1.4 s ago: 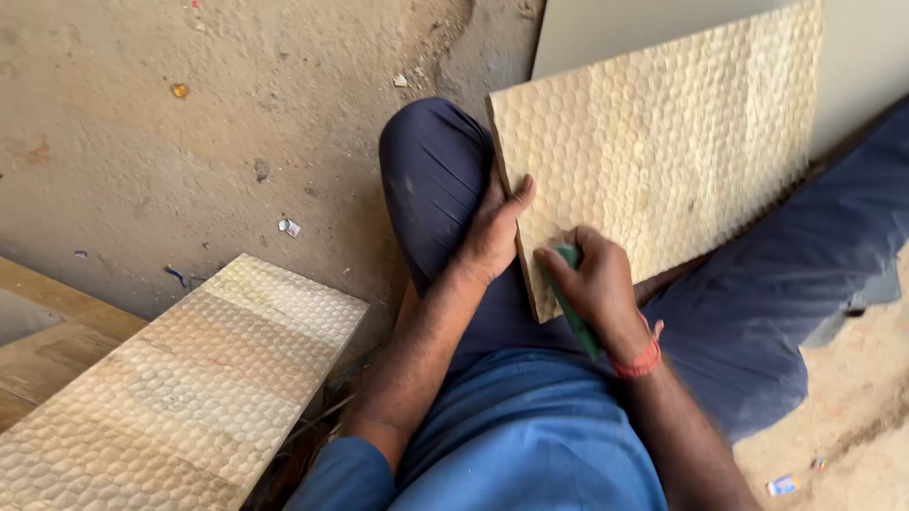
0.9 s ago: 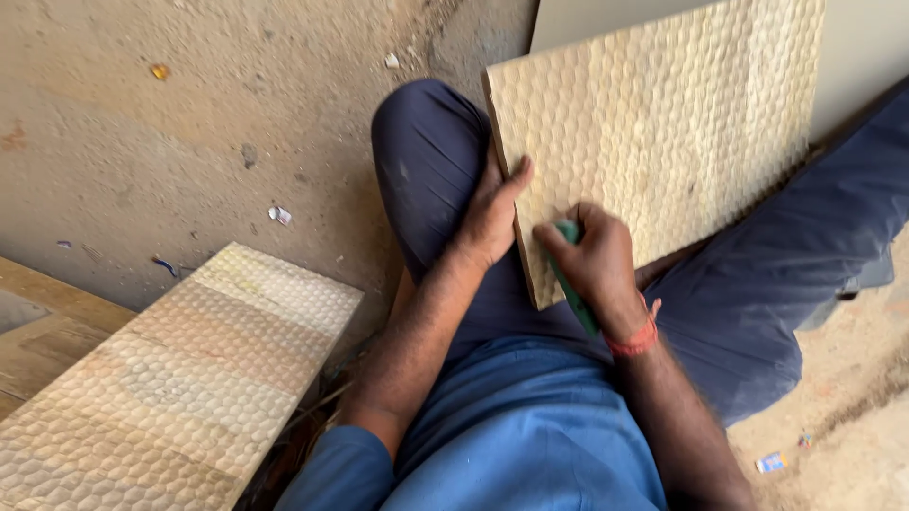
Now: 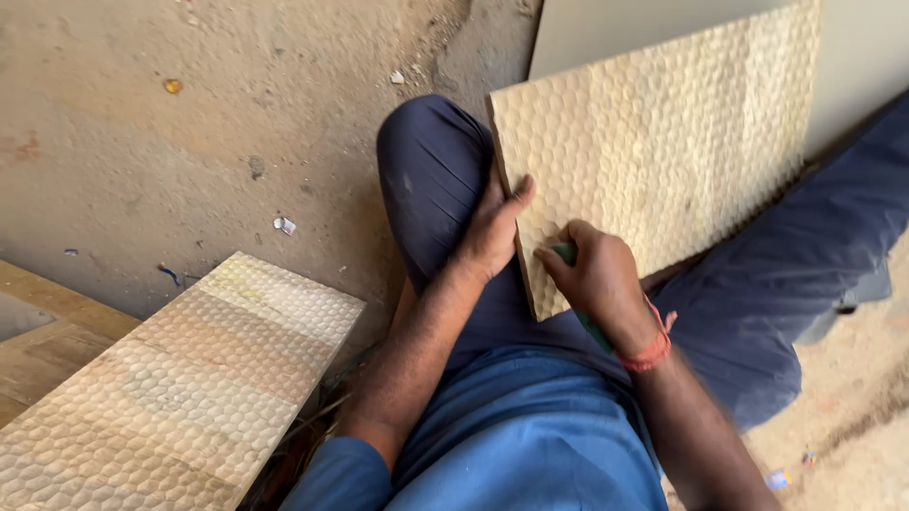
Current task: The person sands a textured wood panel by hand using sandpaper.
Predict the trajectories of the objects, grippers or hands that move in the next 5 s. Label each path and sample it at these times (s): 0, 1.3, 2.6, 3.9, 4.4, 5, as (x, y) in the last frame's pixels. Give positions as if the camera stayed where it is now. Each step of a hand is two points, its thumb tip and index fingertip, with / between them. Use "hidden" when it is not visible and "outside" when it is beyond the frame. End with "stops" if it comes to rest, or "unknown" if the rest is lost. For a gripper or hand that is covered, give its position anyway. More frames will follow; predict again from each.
green sandpaper: (572, 273) (620, 267) (613, 287) (612, 261) (622, 258) (612, 250)
right hand: (539, 254)/(560, 246) (559, 276)/(545, 241) (547, 296)/(536, 257) (548, 269)/(537, 233) (553, 270)/(535, 239) (561, 275)/(535, 235)

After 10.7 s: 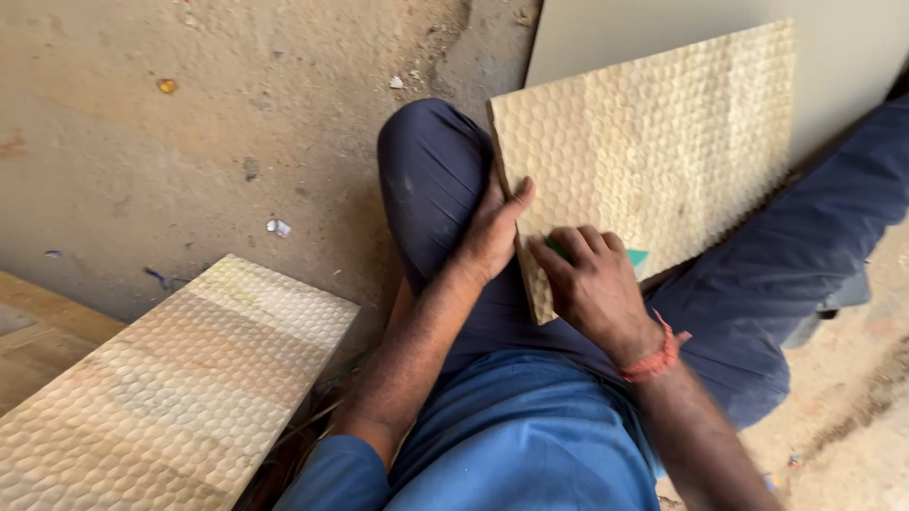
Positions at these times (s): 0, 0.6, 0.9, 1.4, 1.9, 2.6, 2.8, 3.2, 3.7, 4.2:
right hand: (554, 275)/(531, 240) (555, 275)/(537, 241) (552, 277)/(534, 242) (547, 267)/(534, 235) (547, 256)/(538, 229) (548, 257)/(530, 222) (555, 265)/(532, 231) (548, 251)/(530, 218) (553, 268)/(530, 235) (544, 260)/(527, 228)

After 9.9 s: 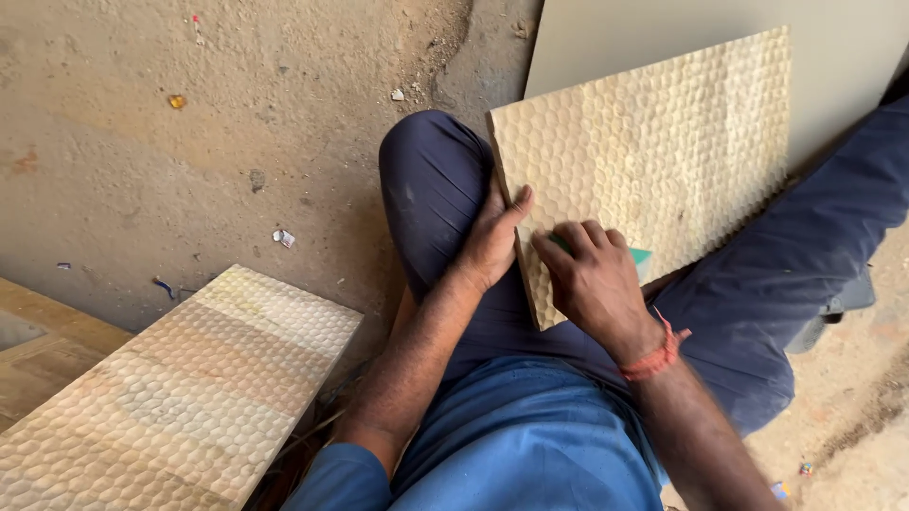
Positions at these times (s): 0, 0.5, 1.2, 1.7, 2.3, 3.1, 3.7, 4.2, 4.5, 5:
green sandpaper: (609, 251) (613, 249) (608, 258) (626, 260) (609, 253) (609, 251) (608, 257) (607, 255) (607, 256) (605, 247)
left hand: (527, 190)/(517, 155) (527, 188)/(524, 157) (531, 191)/(521, 158) (526, 187)/(523, 155) (533, 166)/(529, 150) (541, 174)/(537, 150) stops
right hand: (556, 270)/(535, 237) (555, 257)/(538, 228) (553, 272)/(535, 237) (563, 269)/(548, 241) (556, 267)/(539, 233) (551, 264)/(533, 232) (555, 272)/(533, 240) (556, 271)/(533, 239) (553, 273)/(531, 241) (545, 256)/(532, 219)

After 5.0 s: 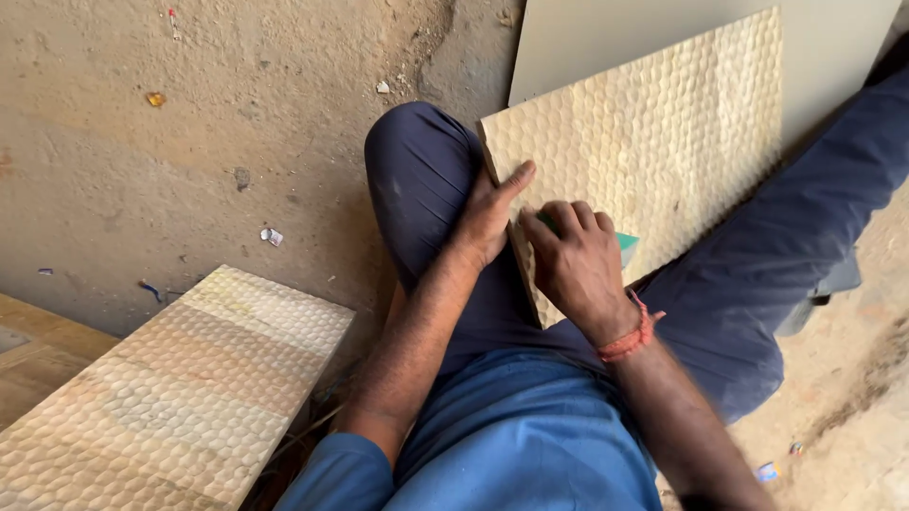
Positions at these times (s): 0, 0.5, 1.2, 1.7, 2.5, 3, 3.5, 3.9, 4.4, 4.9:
green sandpaper: (596, 237) (596, 253) (598, 253) (598, 249) (598, 240) (606, 251) (612, 270) (617, 265) (606, 245) (607, 249)
right hand: (536, 247)/(522, 210) (541, 265)/(522, 234) (547, 267)/(527, 233) (541, 261)/(523, 231) (542, 258)/(522, 229) (553, 272)/(529, 244) (542, 295)/(525, 265) (541, 290)/(530, 262) (544, 249)/(534, 225) (552, 259)/(532, 235)

